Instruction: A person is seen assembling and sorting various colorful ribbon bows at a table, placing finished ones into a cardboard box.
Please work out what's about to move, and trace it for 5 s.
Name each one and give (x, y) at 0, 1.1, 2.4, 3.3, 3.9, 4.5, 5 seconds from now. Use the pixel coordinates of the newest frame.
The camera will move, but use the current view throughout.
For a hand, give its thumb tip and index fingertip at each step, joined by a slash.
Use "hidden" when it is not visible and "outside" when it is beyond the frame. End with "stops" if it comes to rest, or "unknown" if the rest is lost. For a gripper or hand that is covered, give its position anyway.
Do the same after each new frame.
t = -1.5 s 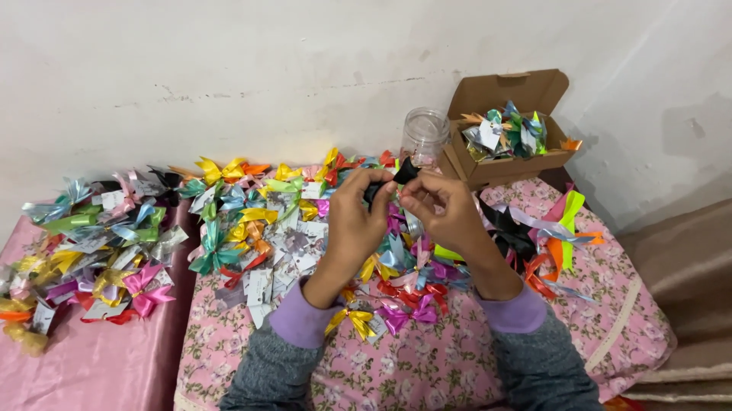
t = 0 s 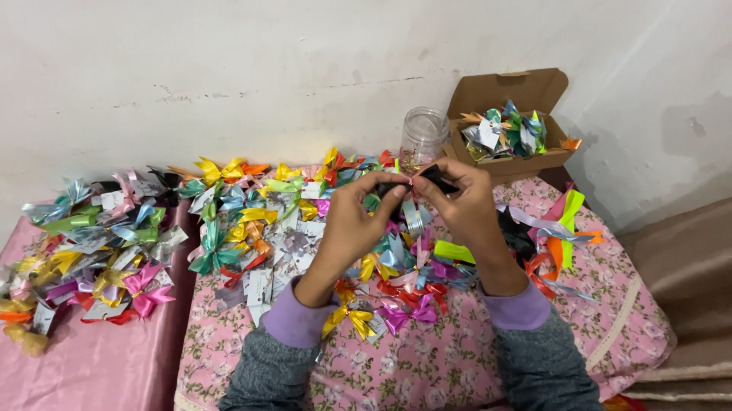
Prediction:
black ribbon bow: (412, 184) (408, 180) (409, 202) (413, 185) (415, 192) (393, 174) (397, 178)
left hand: (406, 189)/(409, 179) (399, 190)/(406, 181) (415, 212)/(418, 205) (405, 188)/(407, 183) (414, 201)/(415, 197) (392, 181)/(392, 187) (404, 187)/(400, 191)
right hand: (412, 177)/(415, 177) (412, 175)/(417, 148) (415, 189)/(417, 188) (417, 180)/(406, 177) (417, 182)/(418, 179) (409, 187)/(420, 189) (408, 183)/(417, 192)

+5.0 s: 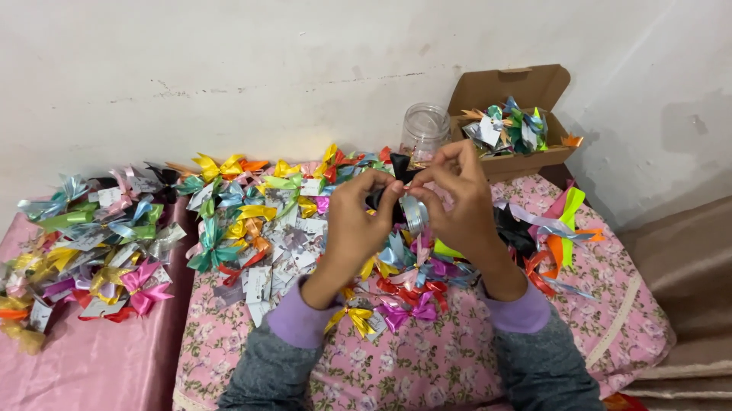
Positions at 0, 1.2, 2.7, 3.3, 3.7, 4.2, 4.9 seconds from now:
black ribbon bow: (398, 176) (411, 180) (405, 174) (399, 171) (406, 175) stops
left hand: (404, 184)/(401, 189) (411, 192)/(408, 190) (397, 180)/(398, 180) (392, 179)/(390, 176) (399, 184)/(399, 180) (405, 188)/(405, 183) (399, 185)/(398, 184)
right hand: (409, 181)/(418, 190) (416, 184)/(420, 181) (401, 195)/(419, 146) (395, 189)/(422, 138) (408, 187)/(428, 133) (417, 180)/(424, 145) (400, 190)/(418, 137)

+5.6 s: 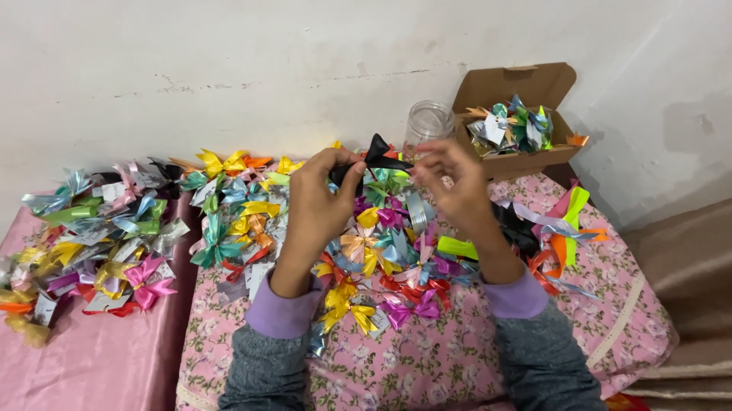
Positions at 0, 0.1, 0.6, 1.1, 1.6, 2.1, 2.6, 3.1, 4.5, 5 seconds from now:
black ribbon bow: (371, 159) (369, 157) (382, 165) (382, 165) (379, 161) (385, 166) (403, 170) (408, 170) (394, 190) (396, 189)
small printed paper tag: hidden hidden hidden hidden hidden hidden (410, 182) (414, 180) (419, 203) (418, 204)
left hand: (362, 166)/(362, 165) (360, 165)/(358, 163) (372, 172)/(371, 171) (374, 171)/(373, 170) (372, 170)/(370, 167) (377, 172)/(376, 171) (397, 179)/(394, 175) (403, 189)/(401, 175) (410, 195)/(409, 185) (409, 195)/(409, 186)
right hand: (414, 170)/(415, 148) (386, 189)/(386, 180) (355, 229)/(359, 228) (354, 228)/(356, 224) (394, 188)/(405, 174) (397, 183)/(409, 175) (405, 181)/(421, 176) (413, 179)/(431, 172) (409, 180)/(416, 182) (412, 185)/(421, 186)

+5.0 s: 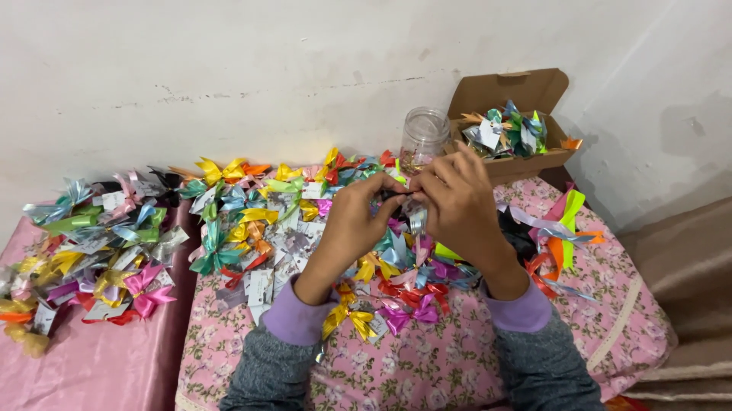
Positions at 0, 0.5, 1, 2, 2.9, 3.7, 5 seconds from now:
black ribbon bow: (392, 195) (402, 187) (406, 185) (406, 179) (404, 169) (399, 159) (520, 114)
small printed paper tag: (414, 210) (412, 211) (413, 212) hidden (407, 185) (416, 172) hidden
left hand: (405, 201)/(405, 193) (398, 199)/(397, 187) (405, 193)/(406, 184) (404, 192)/(395, 167) (398, 186)/(392, 177) (378, 173)/(364, 150) (397, 192)/(399, 180)
right hand: (407, 191)/(417, 192) (431, 179)/(420, 177) (413, 195)/(415, 158) (411, 190)/(416, 153) (410, 196)/(420, 139) (433, 182)/(447, 146) (498, 165)/(498, 146)

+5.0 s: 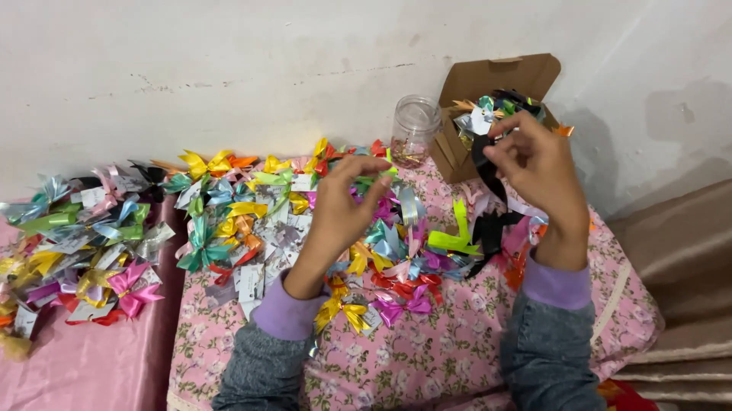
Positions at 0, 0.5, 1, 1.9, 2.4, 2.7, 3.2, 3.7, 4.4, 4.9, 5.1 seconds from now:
black ribbon strip: (485, 163) (434, 177) (421, 142) (396, 161) (398, 164) (389, 156) (404, 152) (401, 171) (396, 180) (407, 162) (397, 156)
left hand: (387, 182)/(389, 169) (426, 211)/(424, 216) (402, 185)/(408, 179) (381, 167)/(378, 158) (387, 171)/(381, 163) (380, 164)/(374, 155) (406, 183)/(383, 152) (408, 190)/(385, 134) (391, 180)/(392, 163) (394, 173)/(392, 165) (386, 168)/(383, 160)
right hand: (489, 152)/(489, 133) (471, 147)/(461, 140) (437, 158)/(440, 143) (406, 186)/(416, 189) (403, 193)/(424, 190) (407, 178)/(423, 151) (417, 172)/(442, 131) (442, 161)/(420, 149) (409, 198)/(405, 151) (424, 173)/(431, 159) (412, 184)/(418, 160)

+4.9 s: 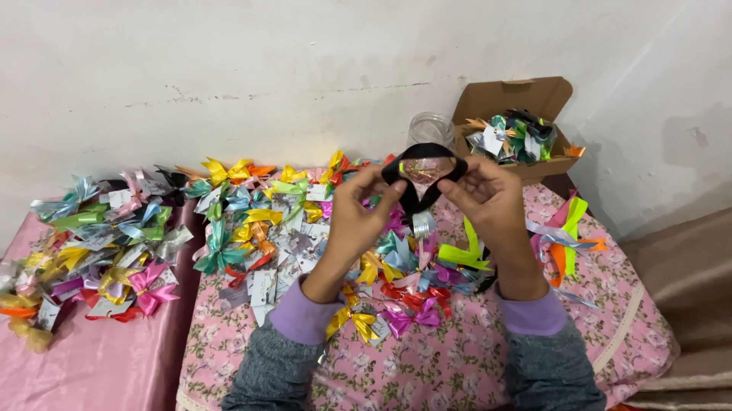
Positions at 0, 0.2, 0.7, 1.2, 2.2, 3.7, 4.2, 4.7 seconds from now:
black ribbon strip: (422, 175) (413, 169) (415, 174) (417, 177) (407, 190) (409, 204) stops
left hand: (409, 185)/(408, 177) (402, 180)/(399, 173) (413, 188)/(408, 183) (420, 206)/(403, 169) (414, 202)/(411, 169) (415, 213)/(415, 200) (422, 216)/(425, 198) (412, 202)/(415, 184)
right hand: (438, 186)/(445, 173) (426, 196)/(433, 173) (425, 190)/(435, 193) (435, 190)/(455, 140) (441, 185)/(425, 188) (435, 196)/(423, 192) (443, 188)/(425, 206) (413, 216)/(415, 194)

